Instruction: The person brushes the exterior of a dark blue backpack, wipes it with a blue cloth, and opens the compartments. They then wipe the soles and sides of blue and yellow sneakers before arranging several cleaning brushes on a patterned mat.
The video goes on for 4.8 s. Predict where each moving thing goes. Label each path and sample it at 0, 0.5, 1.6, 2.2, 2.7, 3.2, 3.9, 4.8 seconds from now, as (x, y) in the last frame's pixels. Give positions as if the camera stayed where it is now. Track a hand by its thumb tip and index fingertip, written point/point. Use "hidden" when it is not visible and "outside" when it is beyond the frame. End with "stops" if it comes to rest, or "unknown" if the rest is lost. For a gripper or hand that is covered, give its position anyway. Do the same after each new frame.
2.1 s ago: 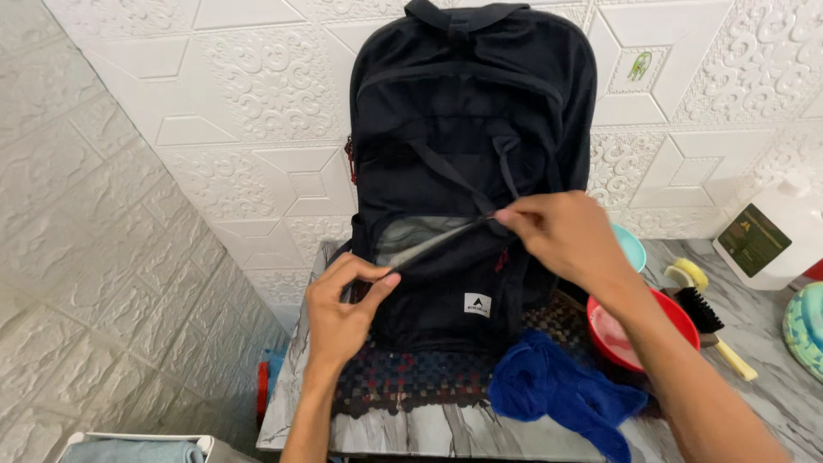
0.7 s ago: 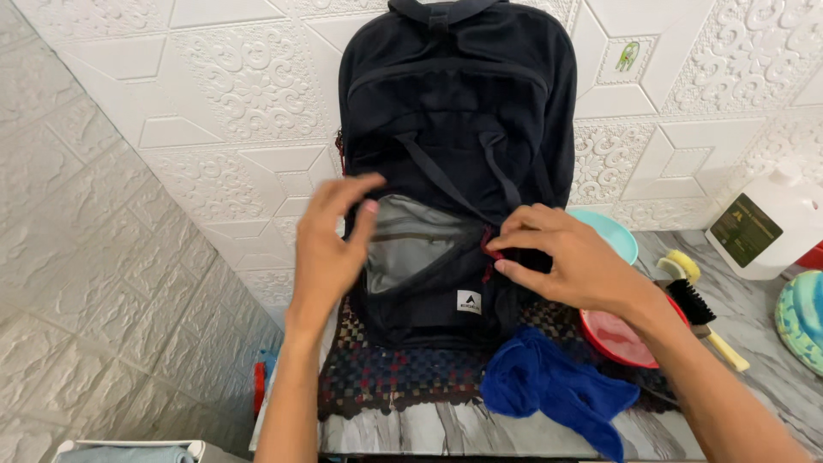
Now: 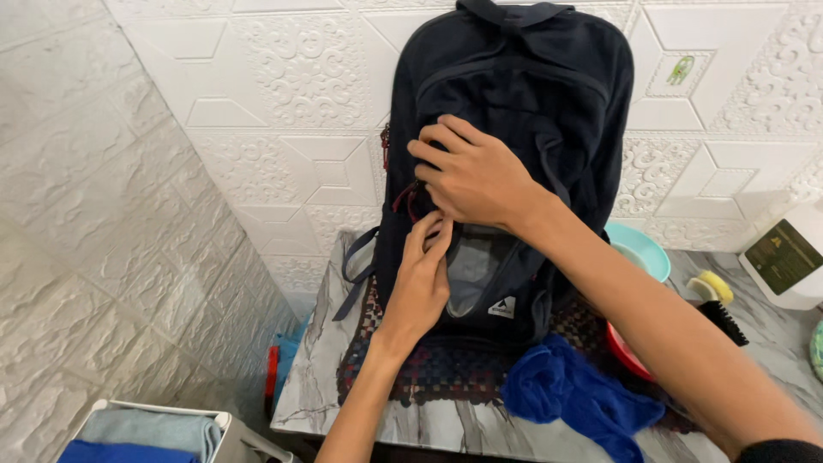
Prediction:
dark blue backpack: (502, 180) (502, 181) (485, 183) (497, 187) (501, 187) (499, 181) (484, 186) (499, 198)
left hand: (440, 258)/(456, 217) (404, 234)/(401, 217) (422, 148)/(412, 130) (400, 153)/(413, 152) (417, 198)/(412, 170) (388, 182)/(389, 173) (374, 140)/(379, 135) (456, 173)/(434, 180)
right hand: (426, 192)/(419, 182) (402, 175)/(409, 181) (532, 48)/(538, 65) (626, 49)/(629, 48) (416, 106)/(391, 92) (363, 130)/(368, 137) unknown

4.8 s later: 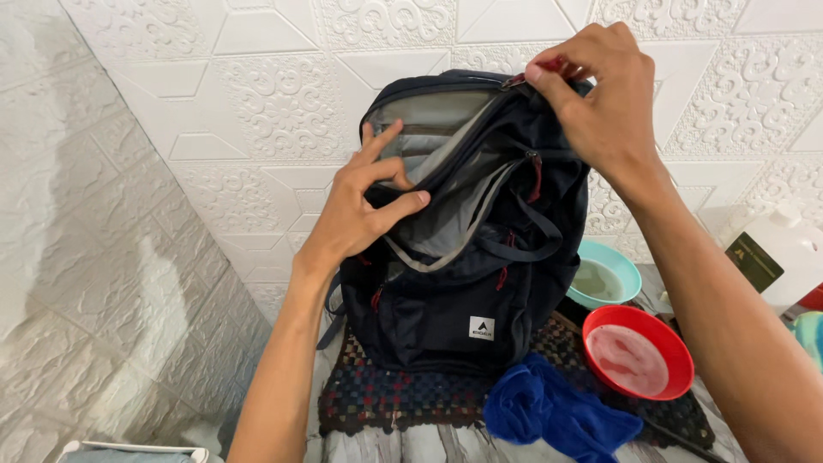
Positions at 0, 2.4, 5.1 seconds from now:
dark blue backpack: (465, 225) (494, 149) hidden
left hand: (424, 203)/(404, 210) (399, 288)/(375, 234) (559, 393)/(556, 384)
right hand: (532, 75)/(535, 75) (693, 18)/(677, 30) outside

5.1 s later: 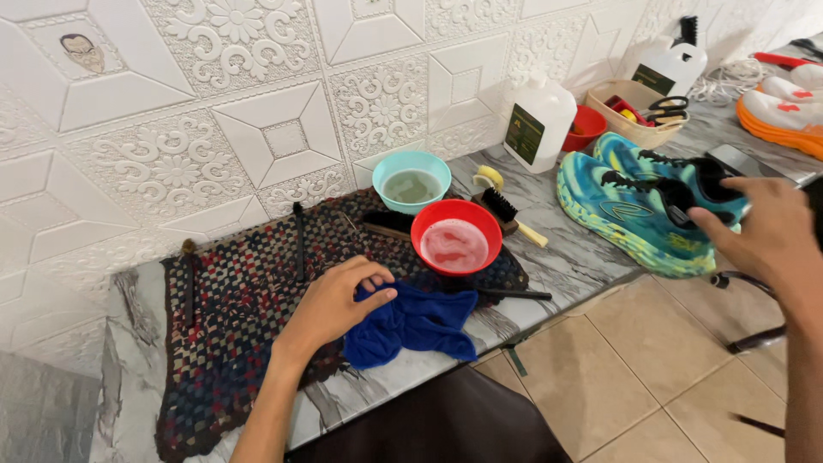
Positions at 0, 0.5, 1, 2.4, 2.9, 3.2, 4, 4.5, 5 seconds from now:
blue and yellow sneaker: (633, 216) (621, 194) (601, 160) (192, 345) (192, 345) (192, 345) (187, 330) (390, 198) (602, 212)
blue and yellow sneaker: (671, 174) (646, 138) (604, 78) (283, 271) stops
left hand: (396, 299)/(394, 293) (366, 300)/(373, 282) (215, 291)/(182, 343) outside/(165, 348) (297, 411)/(236, 365) (292, 368)/(262, 353) outside/(36, 360) (253, 269)/(209, 249) (243, 285)/(225, 234)

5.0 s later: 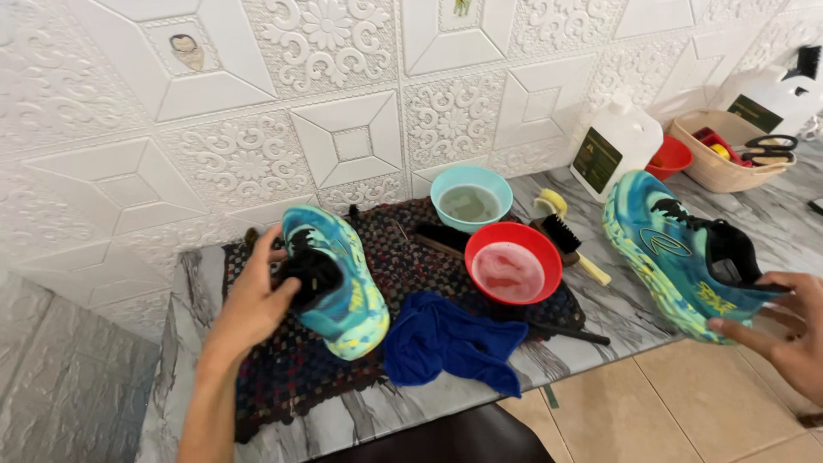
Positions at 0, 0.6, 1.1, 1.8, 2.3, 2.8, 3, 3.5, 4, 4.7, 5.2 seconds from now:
blue cleaning cloth: (450, 342) (450, 342) (450, 342) (424, 338) (425, 307) (442, 291) (410, 299) (402, 320) (619, 267) (568, 297) (568, 297)
blue and yellow sneaker: (682, 257) (669, 252) (642, 252) stops
blue and yellow sneaker: (332, 280) (266, 248) (297, 208) (197, 215) (188, 221) (198, 221) (196, 221) (199, 222) (201, 221) (125, 235) (56, 253)
yellow brush with cream handle: (549, 203) (549, 203) (549, 203) (549, 203) (549, 203) (549, 203) (549, 203) (549, 203) (549, 203) (549, 203) (504, 181)
left hand: (296, 287)/(285, 233) (237, 275)/(224, 233) (249, 253)/(259, 195) (158, 239)/(189, 210) (149, 246)/(171, 211) (162, 247)/(187, 216) (160, 247)/(184, 215) (159, 239)/(179, 216) (167, 241)/(187, 209) (71, 262)/(84, 220) outside
right hand: (716, 328)/(758, 287) (644, 323)/(670, 255) (304, 321)/(335, 226) (430, 360)/(405, 305) (460, 298)/(428, 289) (494, 259)/(465, 247) (458, 273)/(423, 272) (400, 334)/(395, 302) (619, 268)/(626, 242) (590, 263)/(591, 253) (513, 221)/(511, 216)

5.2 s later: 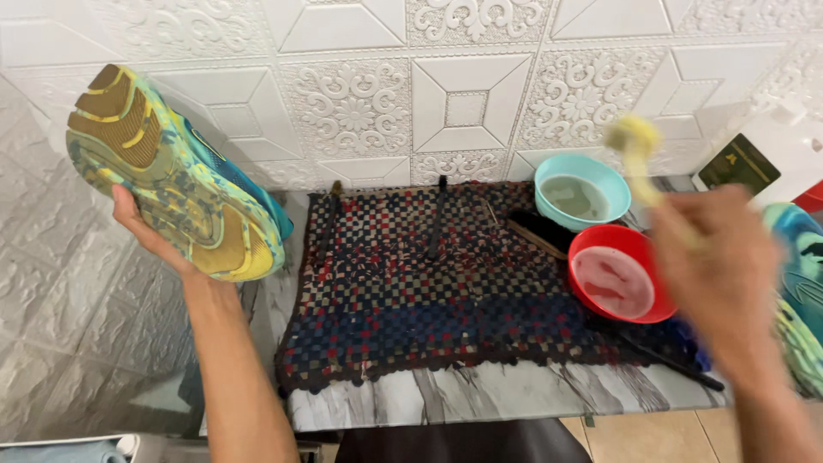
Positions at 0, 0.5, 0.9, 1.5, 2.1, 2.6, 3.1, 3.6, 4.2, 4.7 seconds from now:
blue and yellow sneaker: (177, 174) (122, 201) (134, 194) (268, 193) (310, 191) (360, 226) (391, 234) (404, 224) (398, 157) (459, 127)
yellow brush with cream handle: (649, 180) (366, 222) (372, 224) (382, 253) stops
red-handled wire brush: (214, 343) (214, 343) (214, 343) (214, 343) (214, 343) (214, 343) (214, 343) (219, 365) (170, 279) (207, 154)
left hand: (120, 195)/(133, 159) (64, 232)/(67, 192) (76, 225)/(81, 176) (229, 195)/(242, 178) (220, 262)/(257, 186) (188, 232)/(193, 231) (221, 309)/(216, 310) (216, 352)/(221, 349) (166, 275)/(152, 269) (190, 178)/(200, 183)
right hand: (654, 229)/(652, 222) (375, 266)/(366, 252) (362, 267)/(371, 246) (327, 299)/(353, 220) (317, 317)/(345, 230) (381, 290)/(395, 226) (409, 284)/(429, 218) (405, 292)/(443, 210) (392, 263)/(442, 196) (467, 261)/(524, 191)

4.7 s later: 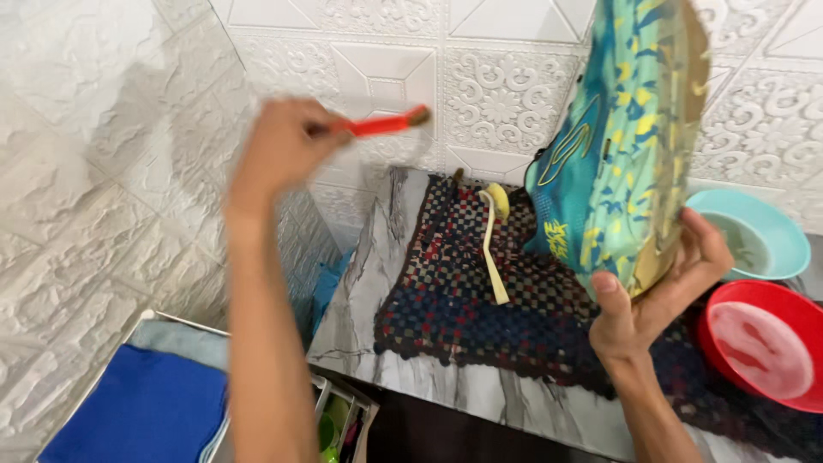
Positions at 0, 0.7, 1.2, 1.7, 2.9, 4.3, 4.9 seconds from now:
blue and yellow sneaker: (624, 141) (772, 327) outside hidden outside stops
yellow brush with cream handle: (491, 242) (491, 242) (491, 242) (491, 242) (503, 232) (433, 208) (425, 207)
red-handled wire brush: (373, 126) (455, 230) (452, 227) (438, 212) (461, 228) (475, 224) (447, 217)
small black brush with brass bristles: (449, 206) hidden hidden hidden (457, 199) (494, 201) (483, 209)
left hand: (351, 144)/(355, 150) (423, 287)/(419, 258) (440, 268)/(427, 246) (422, 246)/(423, 233) (460, 228)/(456, 216) (435, 216)/(437, 187) (435, 205)/(429, 187)
right hand: (608, 284)/(693, 226) outside outside unknown

